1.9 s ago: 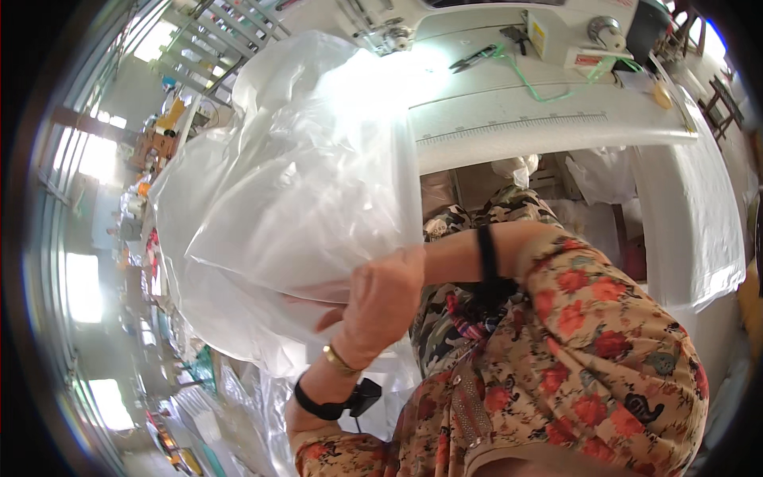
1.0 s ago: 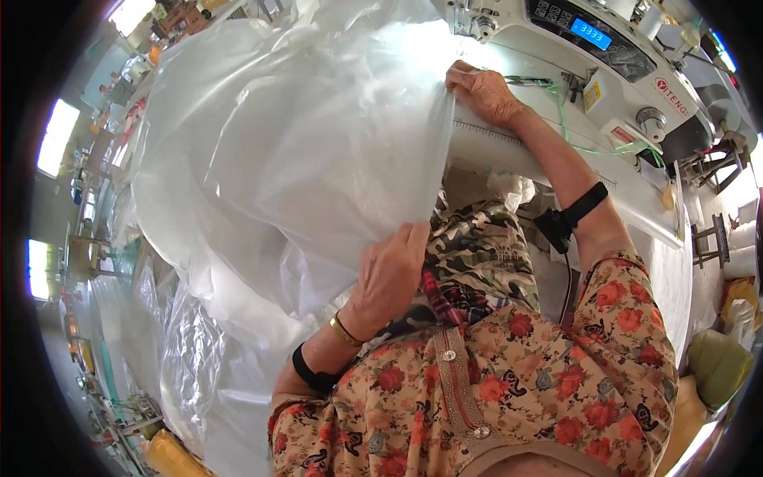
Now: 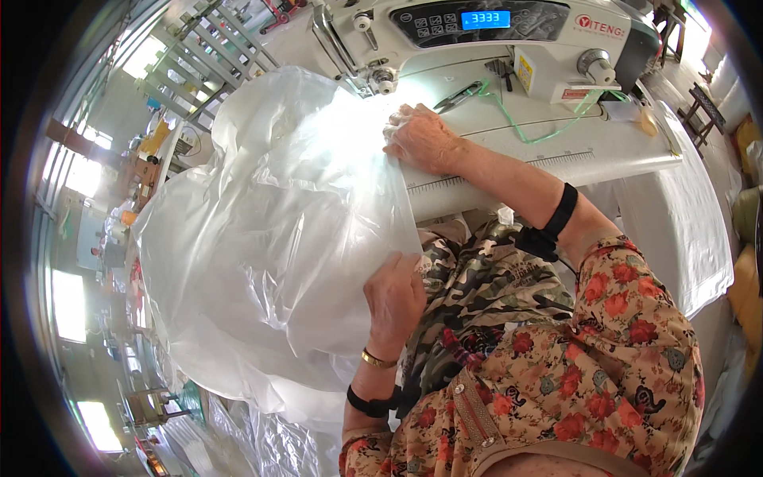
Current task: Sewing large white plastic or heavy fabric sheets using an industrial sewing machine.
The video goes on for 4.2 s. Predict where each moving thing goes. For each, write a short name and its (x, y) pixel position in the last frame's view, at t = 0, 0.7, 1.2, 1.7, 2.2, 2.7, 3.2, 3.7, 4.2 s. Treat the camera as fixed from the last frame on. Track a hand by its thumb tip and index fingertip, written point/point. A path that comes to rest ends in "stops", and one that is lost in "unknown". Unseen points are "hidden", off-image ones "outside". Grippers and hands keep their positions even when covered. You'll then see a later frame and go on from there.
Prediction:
large translucent white plastic sheet: (286, 233) (257, 240) (260, 231) (250, 246) (253, 249) (250, 257) (254, 258) stops
left hand: (407, 272)/(417, 257) (391, 171)/(390, 170) (360, 291)/(344, 268) (409, 275)/(414, 261) (367, 171)/(372, 165) (396, 194)/(379, 172) (389, 173)/(382, 173) (398, 181)/(389, 175) (402, 189)/(398, 182)
right hand: (390, 151)/(394, 138) (384, 145)/(393, 136) (381, 163)/(384, 160) (384, 161)/(376, 160) (407, 178)/(403, 160) (396, 161)/(401, 161) (398, 167)/(404, 167) (399, 164)/(400, 163) (394, 158)/(403, 163)

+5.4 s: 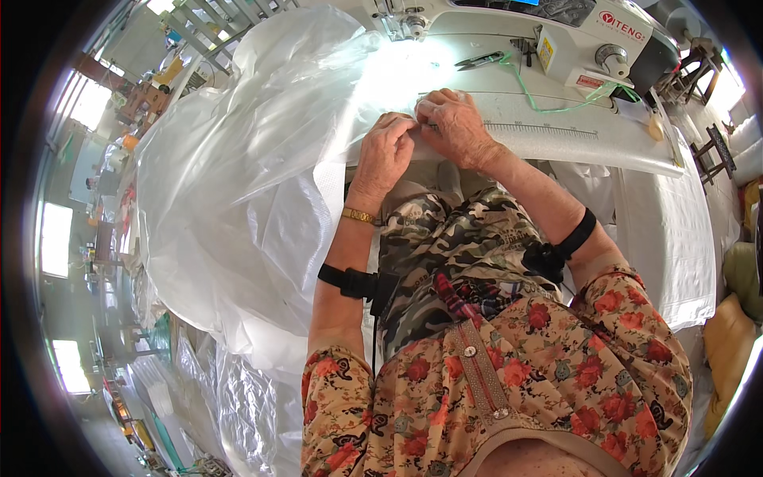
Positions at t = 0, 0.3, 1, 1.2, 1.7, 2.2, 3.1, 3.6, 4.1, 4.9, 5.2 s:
large translucent white plastic sheet: (253, 181) (254, 181) (247, 181) (248, 178) (252, 168) (251, 167) (249, 162) (250, 159) (244, 156) stops
left hand: (405, 131)/(412, 123) (400, 129)/(412, 114) (409, 148)/(411, 121) (408, 145)/(410, 126) (412, 124)/(409, 119) (409, 122)/(406, 115) (405, 121)/(406, 120) (406, 120)/(405, 115) (404, 120)/(404, 117) (403, 90)/(400, 88) (406, 91)/(404, 88)
right hand: (428, 131)/(426, 121) (435, 134)/(427, 128) (445, 107)/(424, 101) (441, 111)/(420, 105) (431, 116)/(420, 108) (414, 121)/(423, 109) (420, 116)/(422, 110) (420, 115)/(420, 113) (417, 99)/(414, 87) (425, 95)/(419, 81) (422, 94)/(419, 83)

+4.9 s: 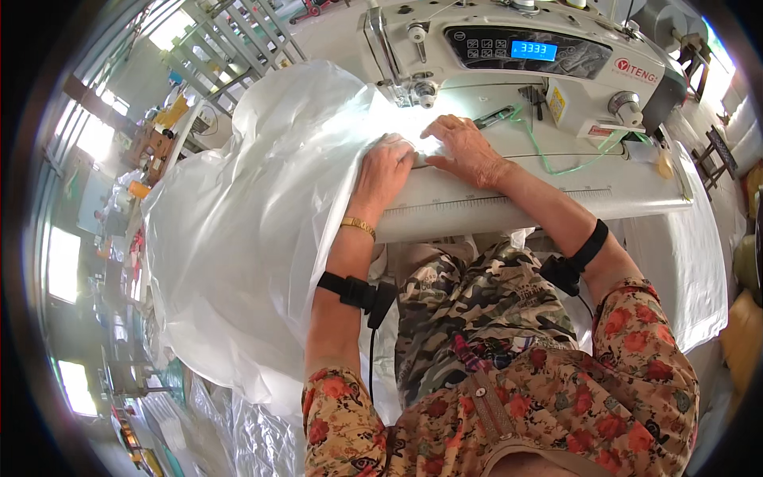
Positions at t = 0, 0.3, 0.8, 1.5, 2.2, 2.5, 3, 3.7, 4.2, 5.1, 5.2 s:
large translucent white plastic sheet: (256, 227) (257, 227) (257, 229) (262, 235) (264, 220) (257, 221) (254, 226) (258, 227) (259, 232) (291, 249) (301, 237)
left hand: (409, 154)/(406, 152) (411, 154)/(409, 151) (408, 150)/(405, 149) (407, 149)/(404, 142) (396, 162)/(398, 159) (393, 158)/(398, 154) (392, 152)/(390, 155) (390, 144)/(389, 148) (395, 138)/(393, 146) (258, 187)/(225, 168) (263, 187)/(237, 177)
right hand: (430, 157)/(424, 142) (428, 156)/(424, 145) (423, 145)/(426, 144) (426, 146)/(425, 139) (433, 155)/(430, 151) (435, 155)/(431, 153) (428, 151)/(426, 145) (437, 151)/(432, 148) (437, 148)/(436, 148) (450, 146)/(443, 134) (454, 143)/(453, 135)

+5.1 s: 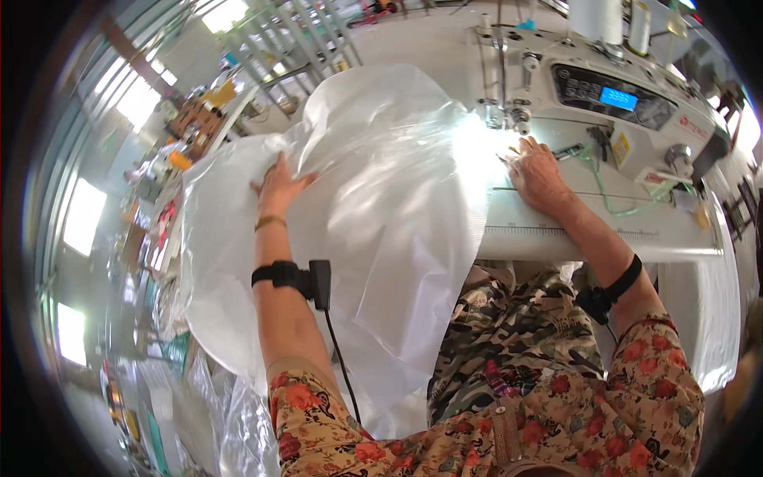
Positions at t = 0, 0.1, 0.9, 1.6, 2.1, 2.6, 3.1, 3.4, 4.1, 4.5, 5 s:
large translucent white plastic sheet: (340, 244) (351, 234) (332, 250) (365, 253) (358, 291) (371, 298) (368, 310) (368, 304) (357, 296) (362, 302) (368, 289)
left hand: (313, 177)/(280, 152) (317, 178)/(291, 163) (252, 320)/(256, 317) (333, 210)/(318, 203) (411, 263)/(398, 261) (467, 302)/(464, 303) (480, 305)/(476, 306) (475, 311)/(473, 314) (458, 318)/(457, 315) (471, 325)/(473, 313) (474, 325)/(478, 301)
right hand: (511, 169)/(506, 157) (515, 167)/(515, 159) (498, 227)/(496, 210) (466, 323)/(454, 324) (491, 307)/(500, 306) (484, 323)/(478, 319) (482, 348)/(486, 346) (471, 359)/(479, 351) (439, 320)/(433, 313) (476, 177)/(475, 163) (474, 176)/(475, 159)

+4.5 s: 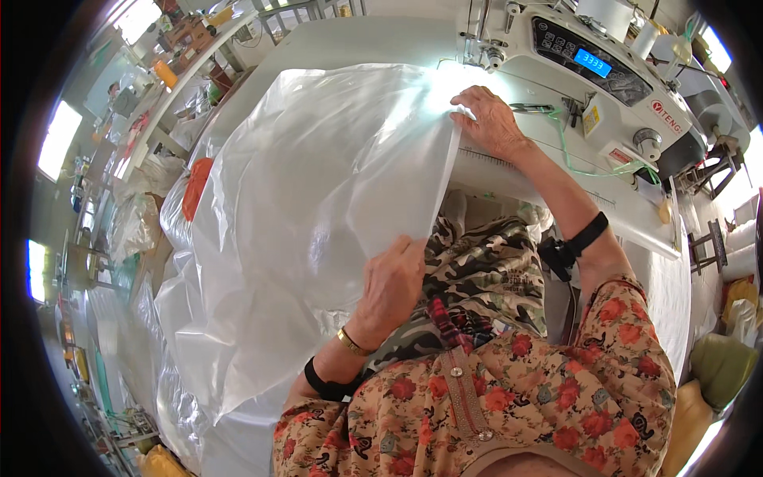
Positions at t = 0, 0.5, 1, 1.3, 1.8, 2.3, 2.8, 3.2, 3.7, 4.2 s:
large translucent white plastic sheet: (312, 215) (321, 202) (330, 174) (315, 178) (307, 175) (312, 177) (325, 174) (315, 175) (321, 163) (313, 166)
left hand: (423, 257)/(427, 245) (426, 261)/(433, 235) (440, 213)/(443, 207) (440, 164)/(440, 163) (442, 147)/(442, 145) (440, 90)/(439, 83) (448, 88)/(444, 89) (432, 87)/(429, 85) (428, 93)/(424, 88) (425, 91)/(421, 87)
right hand: (455, 117)/(457, 105) (452, 118)/(457, 104) (450, 124)/(454, 106) (445, 123)/(447, 104) (443, 127)/(446, 112) (461, 137)/(456, 120) (468, 138)/(465, 120) (714, 135)/(729, 131) (711, 125)/(702, 121) (711, 143)/(706, 135)

